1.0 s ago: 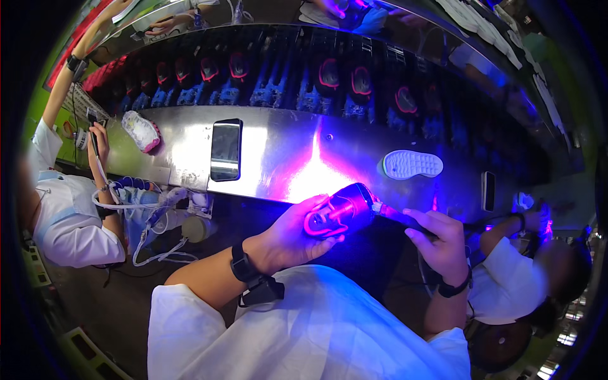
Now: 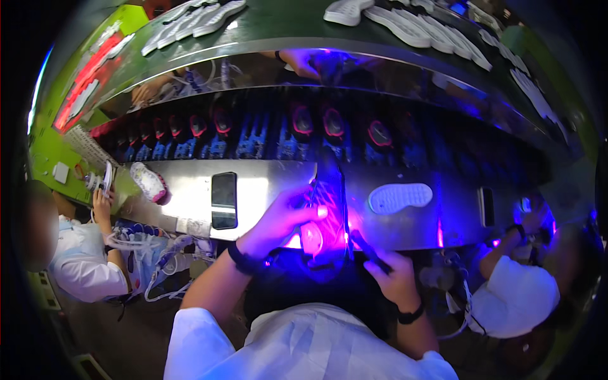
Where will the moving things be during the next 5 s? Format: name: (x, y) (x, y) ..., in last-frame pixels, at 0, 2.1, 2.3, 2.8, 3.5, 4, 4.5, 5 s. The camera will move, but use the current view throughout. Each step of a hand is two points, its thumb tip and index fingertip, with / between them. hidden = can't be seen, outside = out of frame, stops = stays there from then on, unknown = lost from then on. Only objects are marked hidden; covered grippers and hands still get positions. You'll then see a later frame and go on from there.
glue brush with hose: (369, 251) (398, 235) (379, 242) (352, 247) (360, 273) (381, 284) (401, 260) (390, 231)
black shoe upper with red trim: (325, 211) (242, 121) stops
black shoe upper with red trim: (333, 123) (331, 220) (325, 254) (312, 262) (319, 259) (338, 255) (354, 232) (348, 213)
left hand: (324, 210)/(332, 192) (349, 232)/(335, 197) (340, 274)/(332, 240) (315, 282)/(319, 263) (326, 282)/(329, 255) (356, 271)/(355, 240) (373, 243)/(369, 211) (333, 233)/(341, 188)
right hand: (369, 264)/(373, 245) (399, 246)/(401, 230) (383, 253)/(383, 237) (354, 257)/(355, 245) (363, 283)/(360, 269) (379, 296)/(375, 281) (401, 274)/(405, 256) (382, 243)/(386, 226)

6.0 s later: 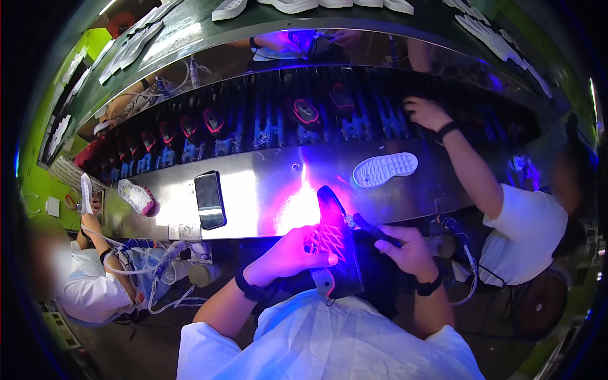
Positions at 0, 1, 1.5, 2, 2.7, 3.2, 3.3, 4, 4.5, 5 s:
glue brush with hose: (371, 230) (384, 254) (373, 243) (351, 230) (355, 237) (405, 218) (391, 209) (399, 209) (412, 211) (398, 215)
black shoe upper with red trim: (334, 242) (314, 226) (297, 253) (282, 239) (258, 199) (227, 121) (225, 121) (208, 120) stops
black shoe upper with red trim: (341, 97) (341, 97) (341, 97) (341, 97) (341, 97) (341, 97) (341, 97) (341, 97) (314, 131) (323, 225)
left hand: (335, 260)/(339, 235) (327, 228)/(323, 219) (301, 229)/(323, 240) (291, 234)/(317, 248) (280, 175)/(289, 173) (236, 118)/(229, 119) (244, 103)/(238, 99) (291, 84)/(283, 78) (320, 128)/(311, 116) (321, 231)/(330, 209)
right hand: (376, 247)/(373, 230) (388, 269)/(386, 251) (386, 256)/(379, 236) (358, 242)/(351, 221) (358, 253)/(357, 234) (400, 237)/(404, 220) (398, 234)/(403, 218) (399, 230)/(402, 214) (409, 226)/(412, 214) (395, 230)/(396, 215)

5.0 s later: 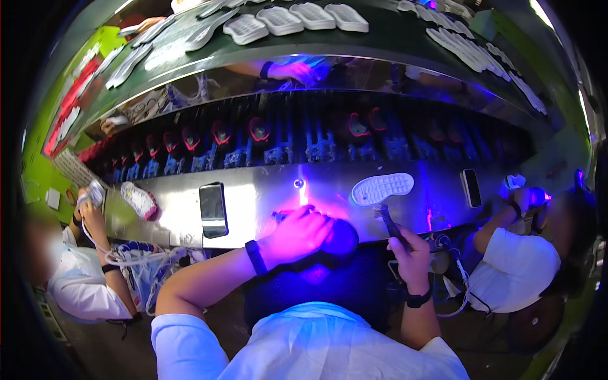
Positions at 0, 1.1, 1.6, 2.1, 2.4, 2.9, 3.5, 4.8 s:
glue brush with hose: (391, 226) (336, 256) (349, 262) (368, 269) (377, 253) (366, 216) (366, 228) (376, 263)
black shoe upper with red trim: (321, 236) (292, 248) (302, 250) (322, 242) (326, 225) (318, 205) (324, 243) (315, 238)
left hand: (318, 241)/(328, 220) (295, 271)/(297, 250) (319, 274)/(310, 242) (342, 253)/(328, 219) (348, 238)/(334, 205) (317, 225)/(313, 182) (327, 277)/(329, 233) (317, 237)/(316, 233)
right hand: (388, 240)/(389, 226) (337, 264)/(337, 253) (351, 274)/(348, 260) (366, 283)/(364, 268) (375, 265)/(378, 249) (361, 230)/(365, 213) (367, 242)/(363, 227) (380, 275)/(379, 259)

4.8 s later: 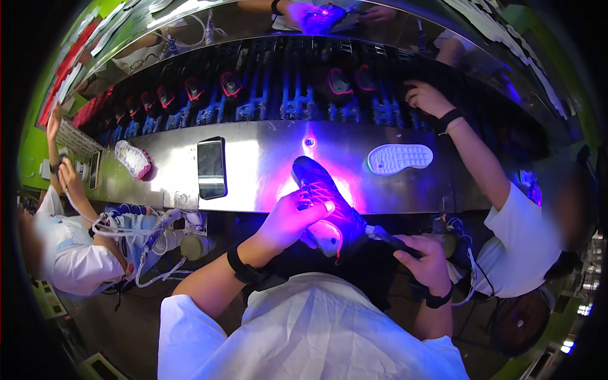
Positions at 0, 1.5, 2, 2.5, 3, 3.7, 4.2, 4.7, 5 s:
glue brush with hose: (391, 241) (379, 198) (417, 203) (418, 191) (427, 186) (451, 187) (437, 206) (342, 206) (336, 206)
black shoe upper with red trim: (326, 207) (333, 193) (269, 95) (242, 81) stops
black shoe upper with red trim: (366, 78) (366, 78) (366, 78) (366, 78) (366, 78) (375, 86) (362, 211) (289, 219) (286, 219)
left hand: (330, 207)/(327, 201) (332, 216)/(343, 173) (272, 74)/(261, 80) (305, 54)/(301, 50) (318, 50)/(305, 49) (372, 92)/(357, 83) (346, 211)/(358, 194) (311, 250)/(299, 219) (298, 248)/(297, 226)
right hand: (394, 256)/(394, 237) (375, 215)/(382, 195) (405, 223)/(407, 207) (413, 207)/(416, 195) (422, 203)/(422, 189) (447, 199)/(447, 189) (431, 219)/(433, 200) (347, 219)/(348, 203) (338, 215)/(337, 202)

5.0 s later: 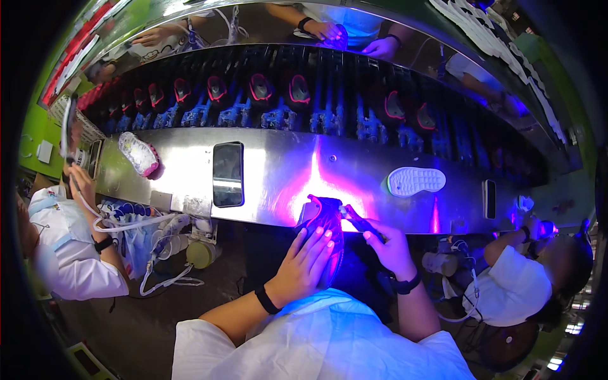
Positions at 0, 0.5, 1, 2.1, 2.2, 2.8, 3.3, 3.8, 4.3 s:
glue brush with hose: (363, 224) (371, 261) (391, 261) (406, 208) (406, 209) (413, 223) (404, 255) (407, 250) (418, 259)
black shoe upper with red trim: (323, 237) (327, 238) (344, 239) (363, 186) (363, 186) (369, 234) (377, 244) (364, 219) (369, 225)
left hand: (326, 265)/(330, 244) (332, 265)/(339, 241) (362, 262)/(365, 229) (359, 206)/(361, 159) (350, 205)/(360, 159) (369, 273)/(377, 225) (382, 259)/(379, 234) (373, 230)/(364, 212) (378, 229)/(367, 210)
right hand: (365, 234)/(364, 220) (372, 270)/(370, 253) (390, 274)/(387, 255) (403, 224)/(406, 206) (400, 225)/(401, 209) (415, 242)/(414, 220) (405, 266)/(405, 247) (406, 264)/(404, 246) (416, 273)/(415, 255)

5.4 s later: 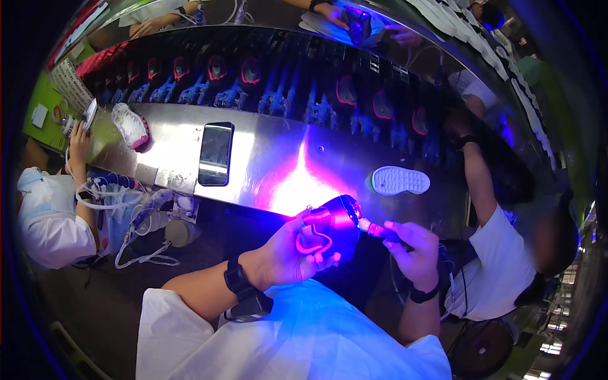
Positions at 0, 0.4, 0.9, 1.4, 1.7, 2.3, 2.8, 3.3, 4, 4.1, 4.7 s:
glue brush with hose: (383, 233) (385, 246) (409, 227) (424, 216) (419, 214) (432, 221) (432, 223) (406, 224) (362, 226) (361, 226) (378, 249)
black shoe upper with red trim: (329, 228) (343, 246) (315, 108) (285, 64) stops
black shoe upper with red trim: (382, 104) (382, 104) (382, 104) (382, 104) (382, 104) (372, 95) (354, 192) (341, 218) (322, 231) (322, 230) (333, 224)
left hand: (314, 211)/(345, 228) (324, 216)/(357, 233) (323, 97)/(303, 98) (337, 55)/(329, 51) (347, 76)/(333, 74) (386, 84)/(376, 81) (355, 204)/(359, 185) (356, 236)/(362, 197) (320, 257)/(331, 237) (320, 256)/(332, 236) (343, 261)/(355, 222)
right hand: (386, 245)/(387, 224) (377, 255)/(383, 235) (404, 247)/(405, 231) (418, 232)/(419, 222) (413, 230)/(414, 220) (428, 237)/(430, 228) (429, 236)/(432, 221) (405, 236)/(407, 218) (363, 237)/(364, 221) (363, 238)/(365, 220) (378, 263)/(377, 244)

